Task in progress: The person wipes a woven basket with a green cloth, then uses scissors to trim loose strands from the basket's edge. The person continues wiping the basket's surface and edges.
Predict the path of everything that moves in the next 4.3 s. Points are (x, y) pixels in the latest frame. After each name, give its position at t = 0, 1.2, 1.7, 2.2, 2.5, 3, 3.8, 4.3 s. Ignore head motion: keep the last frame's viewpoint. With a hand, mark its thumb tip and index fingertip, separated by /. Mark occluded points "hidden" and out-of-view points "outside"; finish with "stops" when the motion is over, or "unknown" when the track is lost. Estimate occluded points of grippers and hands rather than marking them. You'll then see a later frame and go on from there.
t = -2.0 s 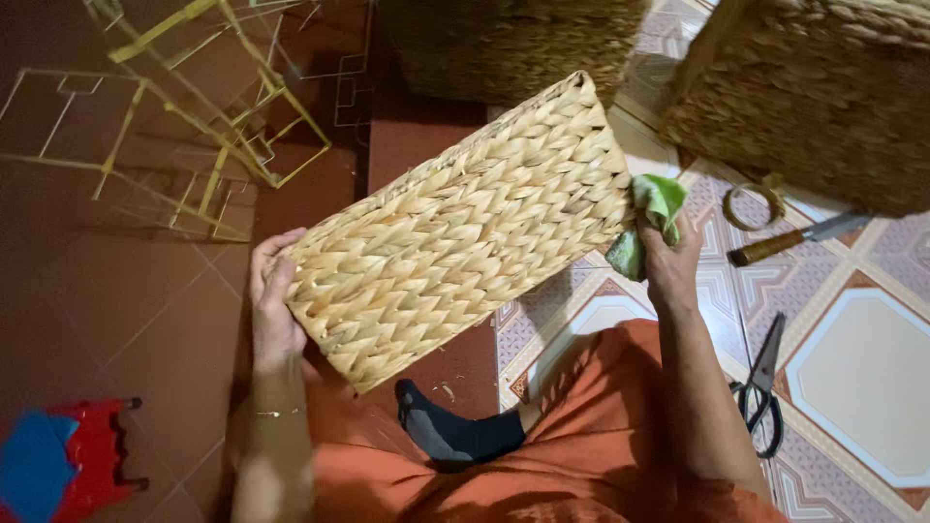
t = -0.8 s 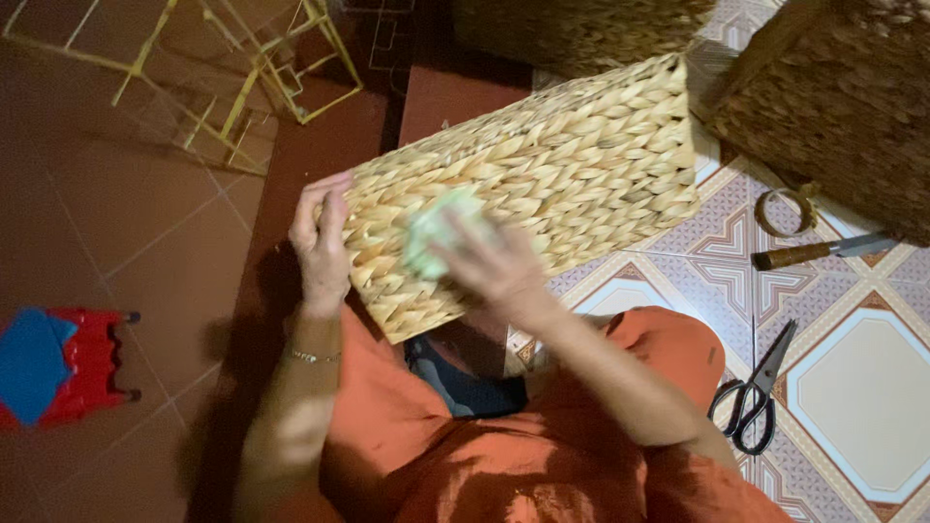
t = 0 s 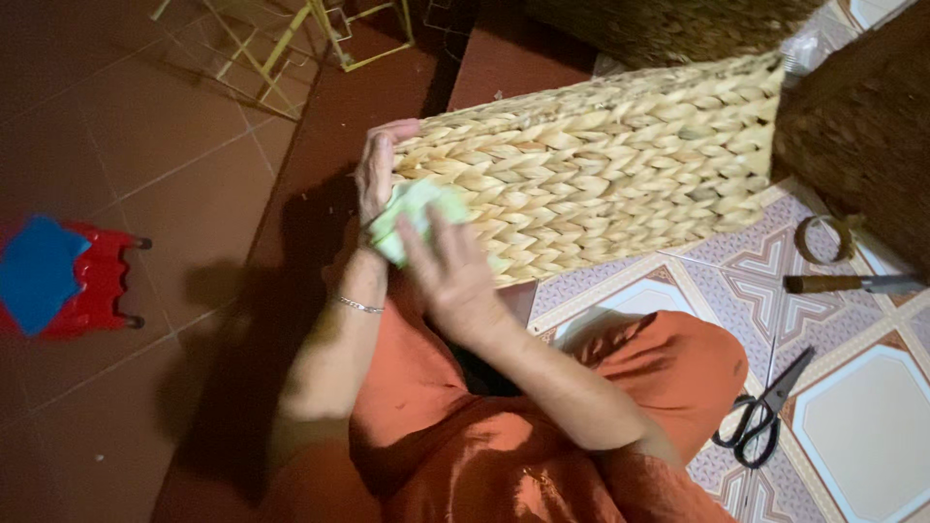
green cloth: (416, 218) (617, 208) (520, 241) (711, 188) (698, 176) (737, 171) (753, 163) (448, 264)
left hand: (380, 138)/(415, 133) (407, 139)/(411, 126) stops
right hand: (441, 257)/(422, 216) (611, 231)/(634, 201) (534, 237)/(537, 210) (700, 192)/(754, 178) (686, 195)/(730, 171) (731, 188)/(760, 160) (735, 199)/(779, 157) (483, 295)/(480, 254)

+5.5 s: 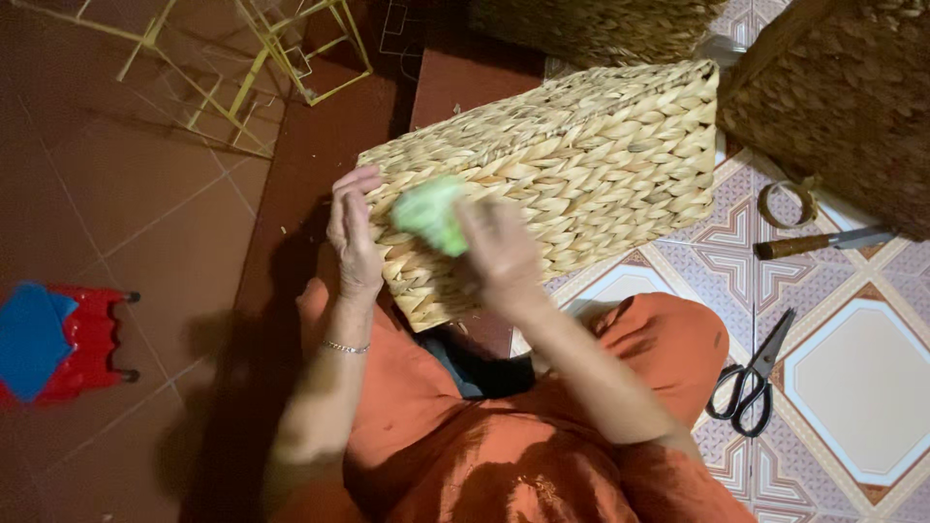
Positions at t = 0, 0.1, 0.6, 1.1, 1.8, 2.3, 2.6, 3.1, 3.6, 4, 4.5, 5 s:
light woven rectangular basket: (541, 186) (533, 189) (534, 187) (542, 186) (529, 173) (532, 185) (529, 184) (533, 183) (548, 205) (542, 211) (545, 222) (562, 193)
green cloth: (432, 214) (537, 162) (563, 161) (520, 218) (383, 302) (661, 209) (690, 200) (500, 270) (777, 191) (573, 227) (742, 220) (739, 236)
left hand: (351, 195)/(378, 185) (356, 195)/(378, 185) (331, 196)/(371, 183) (350, 186)/(372, 177) (329, 170)/(351, 159) (350, 171)/(358, 156) (348, 167)/(363, 154) (349, 168)/(366, 158) (359, 219)/(379, 197) (361, 247)/(353, 207) (381, 250)/(386, 218) (445, 284)/(411, 221)
right hand: (482, 236)/(467, 199) (571, 201)/(560, 153) (565, 209)/(571, 163) (537, 246)/(543, 209) (422, 335)/(405, 289) (668, 235)/(693, 198) (672, 233)/(707, 200) (522, 299)/(529, 256) (753, 218)/(780, 192) (577, 272)/(598, 229) (718, 241)/(738, 221) (737, 240)/(742, 229)

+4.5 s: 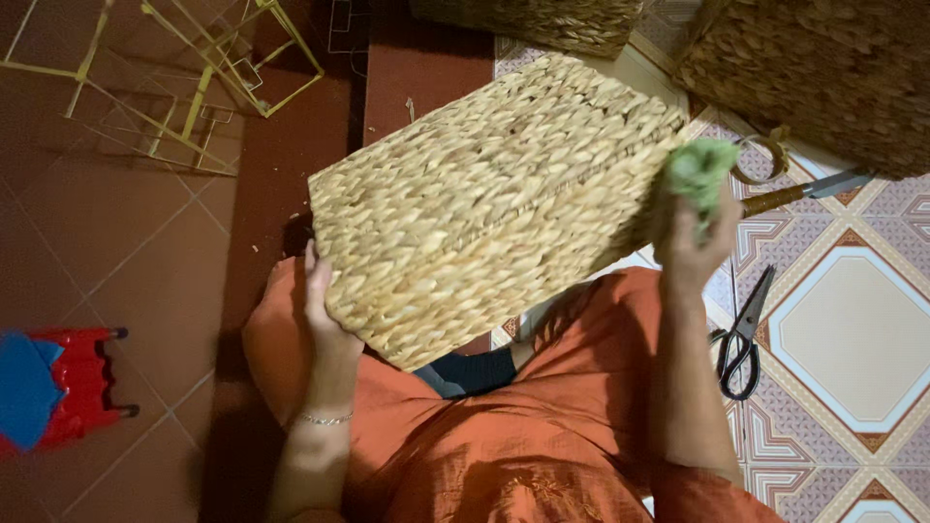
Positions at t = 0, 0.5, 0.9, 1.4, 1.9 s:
light woven rectangular basket: (491, 206) (511, 171) (503, 177) (513, 174) (512, 176)
green cloth: (699, 176) (704, 191) (663, 178) (455, 296) (611, 182)
left hand: (318, 260)/(329, 223) (397, 282)/(358, 221) (405, 270)/(369, 248) stops
right hand: (677, 201)/(695, 178) (701, 195)/(706, 182) (661, 214)/(678, 184) (489, 307)/(480, 276) (626, 219)/(631, 182)

